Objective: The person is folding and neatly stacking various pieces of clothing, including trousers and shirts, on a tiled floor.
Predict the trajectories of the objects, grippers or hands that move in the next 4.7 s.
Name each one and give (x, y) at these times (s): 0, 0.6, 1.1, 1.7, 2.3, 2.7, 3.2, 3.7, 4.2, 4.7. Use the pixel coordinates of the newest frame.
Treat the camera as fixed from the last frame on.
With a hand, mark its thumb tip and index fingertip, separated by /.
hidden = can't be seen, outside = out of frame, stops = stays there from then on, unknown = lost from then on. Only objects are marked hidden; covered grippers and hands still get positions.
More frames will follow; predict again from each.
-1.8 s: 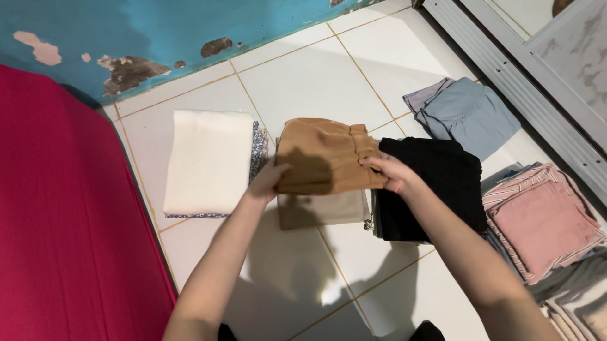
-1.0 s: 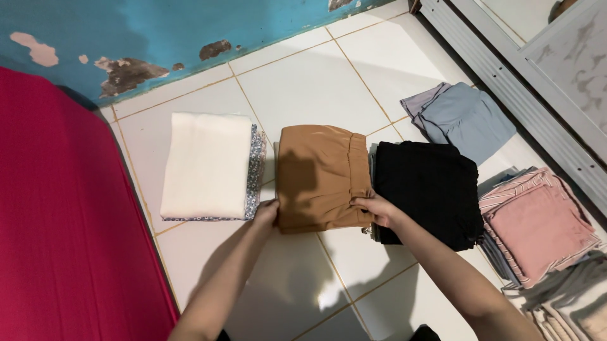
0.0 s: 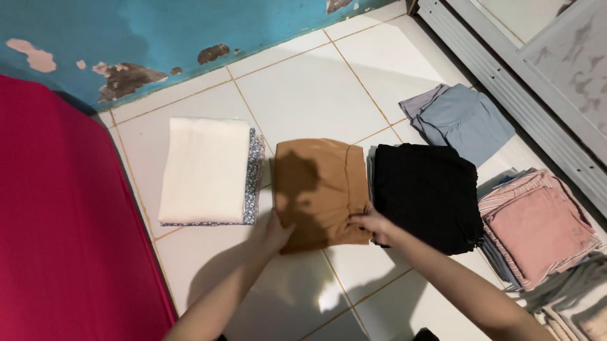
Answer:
folded brown trousers: (321, 194) (326, 206) (333, 138) (322, 121) (318, 116) (317, 119) (321, 123) stops
folded beige trousers: (319, 220) (319, 220) (319, 220) (319, 220) (319, 220) (319, 220) (317, 225) (320, 233) (317, 233) (339, 203)
left hand: (295, 224)/(276, 208) (313, 218)/(287, 206) (304, 128)/(292, 118) (293, 155)/(277, 144) (287, 160)/(286, 152) (285, 159)/(283, 158) (294, 212)/(268, 194) (310, 221)/(293, 179) (333, 211)/(330, 195) (309, 195)/(316, 175)
right hand: (342, 220)/(352, 201) (351, 226)/(362, 209) (366, 138)/(372, 131) (343, 137)/(357, 132) (352, 140)/(357, 138) (354, 150)/(359, 143) (335, 207)/(355, 193) (344, 222)/(343, 191) (333, 222)/(339, 199) (361, 211)/(361, 195)

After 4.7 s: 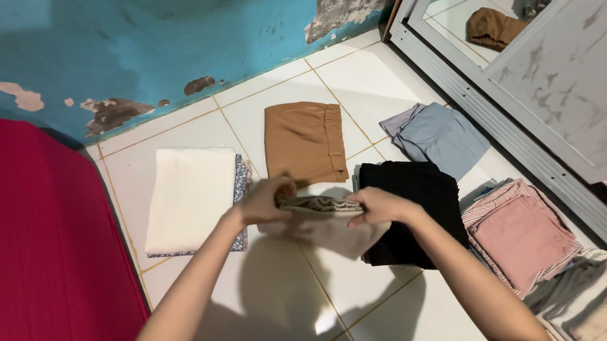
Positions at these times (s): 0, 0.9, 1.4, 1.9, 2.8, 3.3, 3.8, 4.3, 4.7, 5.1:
folded beige trousers: (324, 224) (293, 255) (297, 253) (310, 250) (311, 248) (302, 247) stops
left hand: (293, 218)/(299, 197) (263, 236)/(265, 226) (275, 225)/(278, 215) (294, 233)/(290, 216) (307, 278)/(303, 272) (279, 284)/(260, 263) (277, 279)/(261, 261) stops
right hand: (345, 230)/(344, 214) (314, 222)/(309, 203) (325, 231)/(321, 214) (337, 226)/(338, 215) (340, 239)/(341, 221) (337, 265)/(347, 242) (339, 244)/(350, 250) (341, 252)/(351, 246) (332, 255)/(348, 241) (334, 253)/(338, 246)

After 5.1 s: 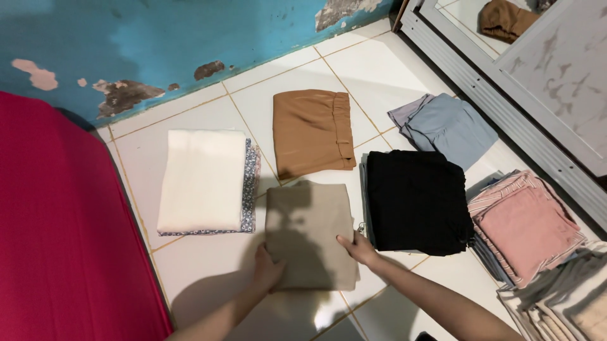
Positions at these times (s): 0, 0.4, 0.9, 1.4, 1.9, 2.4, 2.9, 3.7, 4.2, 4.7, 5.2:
folded beige trousers: (309, 236) (311, 239) (312, 238) (332, 127) (315, 109) (313, 130) (311, 133) (313, 131) (313, 130) (311, 143) (312, 153)
left hand: (284, 260)/(268, 243) (285, 260)/(272, 237) (290, 255)/(271, 226) (310, 147)/(284, 123) (298, 125)/(276, 110) (293, 142)/(277, 138) (287, 142)/(275, 142) (288, 149)/(277, 142) (293, 173)/(289, 147) (281, 183)/(283, 165) (288, 198)/(280, 167)
right hand: (337, 238)/(342, 232) (338, 256)/(342, 232) (344, 254)/(349, 228) (360, 143)/(369, 113) (337, 114)/(344, 96) (336, 132)/(344, 124) (344, 133)/(347, 134) (346, 133)/(350, 134) (345, 132)/(353, 142) (342, 148)/(351, 156) (341, 165)/(351, 164)

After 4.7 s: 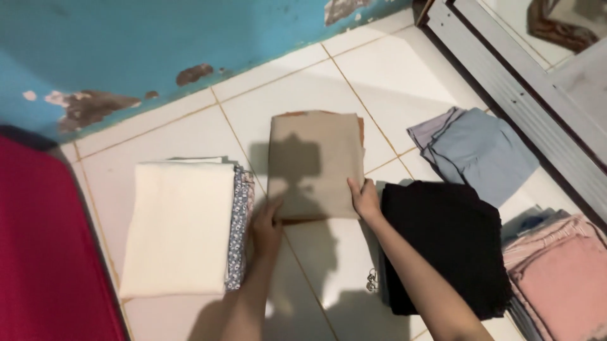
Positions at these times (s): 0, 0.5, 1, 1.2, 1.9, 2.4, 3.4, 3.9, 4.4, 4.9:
folded brown trousers: (361, 128) (361, 128) (361, 128) (361, 128) (363, 150) (361, 170) (354, 168) (357, 164) stops
folded beige trousers: (315, 167) (316, 186) (314, 185) (314, 185) (317, 190) (311, 210) (304, 207) (308, 205) (308, 208) (307, 193)
left hand: (277, 218)/(281, 197) (285, 245)/(275, 209) (312, 203)/(304, 183) (311, 202)/(301, 177) (285, 188)/(268, 186) (280, 208)/(261, 204) (264, 266)/(256, 261) (261, 261)/(257, 262) (269, 275)/(254, 250) (323, 218)/(323, 198)
right hand: (352, 173)/(362, 179) (350, 198)/(362, 195) (337, 188)/(348, 168) (341, 188)/(351, 167) (351, 188)/(361, 190) (346, 208)/(354, 212) (337, 241)/(352, 230) (339, 241)/(355, 230) (345, 240)/(357, 227) (377, 205)/(384, 192)

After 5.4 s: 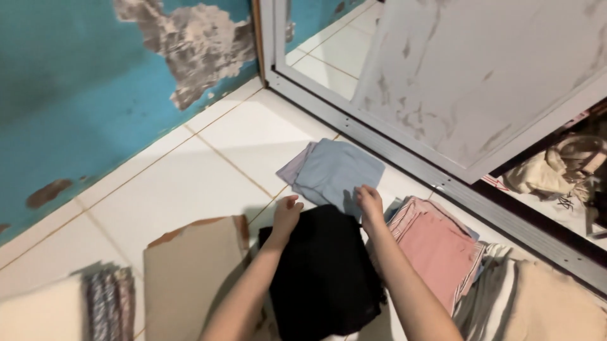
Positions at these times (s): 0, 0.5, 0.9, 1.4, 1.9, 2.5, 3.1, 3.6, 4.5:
folded light blue garment: (339, 174) (340, 174) (343, 170) (342, 172) (324, 189) (262, 245) outside outside outside
left hand: (301, 203)/(296, 197) (314, 191)/(303, 190) (316, 179)/(310, 190) (342, 160)/(325, 172) (304, 200)/(298, 192) (233, 243)/(232, 242) outside outside outside
right hand: (356, 187)/(362, 186) (355, 187)/(369, 196) (357, 176)/(362, 188) (348, 181)/(366, 186) (393, 184)/(360, 181) (290, 239)/(295, 226) (260, 333)/(269, 297) outside outside

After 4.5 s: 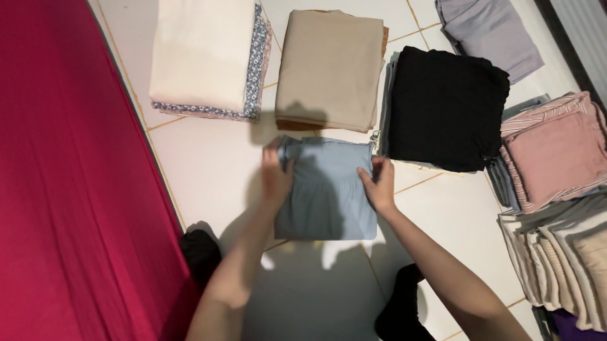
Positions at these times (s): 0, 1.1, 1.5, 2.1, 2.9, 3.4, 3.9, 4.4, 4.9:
left hand: (294, 161)/(279, 139) (324, 179)/(321, 155) (331, 190)/(328, 164) (332, 189)/(330, 164) (336, 183)/(333, 158) stops
right hand: (359, 170)/(373, 162) (348, 170)/(360, 147) (334, 183)/(344, 158) (335, 181)/(348, 158) (334, 182)/(344, 152) stops

